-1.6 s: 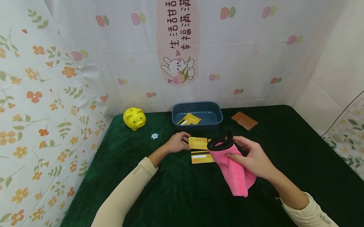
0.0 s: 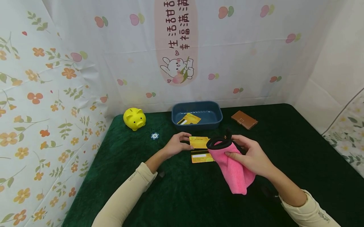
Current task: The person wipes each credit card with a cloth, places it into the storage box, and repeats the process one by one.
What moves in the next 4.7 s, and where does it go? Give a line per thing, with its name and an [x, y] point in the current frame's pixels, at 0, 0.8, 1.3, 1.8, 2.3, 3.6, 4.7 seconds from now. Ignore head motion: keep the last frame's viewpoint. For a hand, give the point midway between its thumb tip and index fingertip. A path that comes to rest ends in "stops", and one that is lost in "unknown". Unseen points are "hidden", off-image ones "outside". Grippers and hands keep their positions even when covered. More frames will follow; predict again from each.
yellow credit card: [200, 143] [205, 141] [206, 141] [206, 141] [209, 144] [208, 148] [209, 137]
left hand: [195, 142] [200, 141] [201, 143] [201, 144] [204, 147] [209, 147] [205, 140]

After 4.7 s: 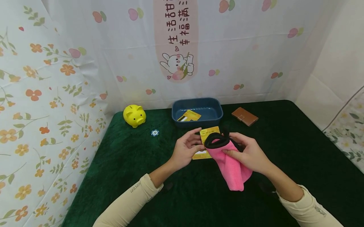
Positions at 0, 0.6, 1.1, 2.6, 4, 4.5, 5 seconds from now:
pink cloth with black trim: [229, 161] [234, 157] [235, 152] [242, 150] [238, 150] [242, 146] [239, 149]
right hand: [227, 142] [234, 139] [235, 135] [240, 133] [239, 133] [243, 128] [239, 131]

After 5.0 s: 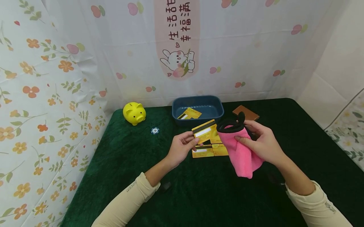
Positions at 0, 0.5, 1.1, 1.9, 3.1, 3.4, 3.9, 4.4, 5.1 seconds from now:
pink cloth with black trim: [240, 148] [236, 150] [232, 150] [227, 151] [226, 157] [228, 159] [233, 155] [233, 150] [236, 147]
yellow credit card: [205, 131] [206, 133] [207, 137] [204, 141] [208, 133] [208, 133] [207, 134] [204, 133] [206, 137]
left hand: [201, 137] [204, 140] [207, 142] [208, 144] [206, 142] [204, 140] [203, 139] stops
right hand: [241, 130] [237, 132] [232, 132] [226, 134] [223, 140] [226, 141] [232, 138] [232, 133] [235, 130]

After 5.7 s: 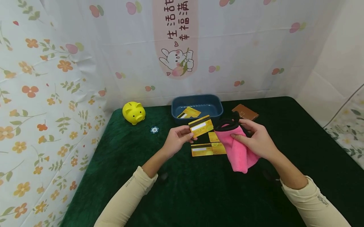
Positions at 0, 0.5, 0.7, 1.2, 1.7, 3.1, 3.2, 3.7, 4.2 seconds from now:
yellow credit card: [201, 126] [196, 119] [195, 115] [194, 109] [192, 108] [190, 113] stops
left hand: [196, 131] [191, 122] [190, 118] [188, 110] [188, 109] [197, 130] [197, 132] [197, 144] [199, 149]

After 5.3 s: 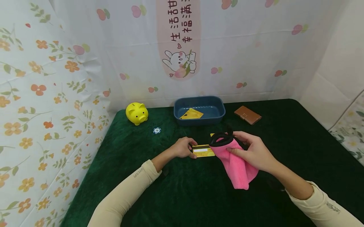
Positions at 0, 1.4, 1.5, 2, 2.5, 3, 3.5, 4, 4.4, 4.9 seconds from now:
pink cloth with black trim: [235, 160] [235, 154] [235, 154] [235, 152] [234, 150] [233, 149] [233, 146] [231, 144] [229, 144] [226, 145]
yellow credit card: [204, 151] [205, 141] [205, 140] [206, 134] [207, 132] [208, 132] [208, 130] [207, 131] [205, 132] [204, 134]
left hand: [198, 151] [199, 138] [199, 137] [201, 134] [201, 134] [203, 134] stops
right hand: [233, 141] [233, 137] [233, 137] [234, 135] [233, 134] [233, 132] [233, 129] [232, 127] [229, 128] [226, 129]

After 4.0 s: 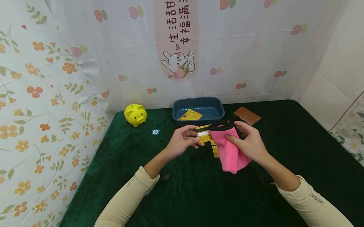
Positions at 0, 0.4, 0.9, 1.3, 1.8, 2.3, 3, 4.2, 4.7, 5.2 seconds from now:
pink cloth with black trim: [230, 146] [227, 146] [225, 147] [223, 147] [221, 148] [219, 151] [223, 156] [233, 152] stops
left hand: [201, 134] [202, 134] [203, 135] [203, 134] [203, 134] [200, 131] [198, 130] [190, 127] [193, 129] [195, 132]
right hand: [231, 129] [228, 129] [225, 131] [221, 130] [220, 132] [217, 135] [220, 140] [231, 136] stops

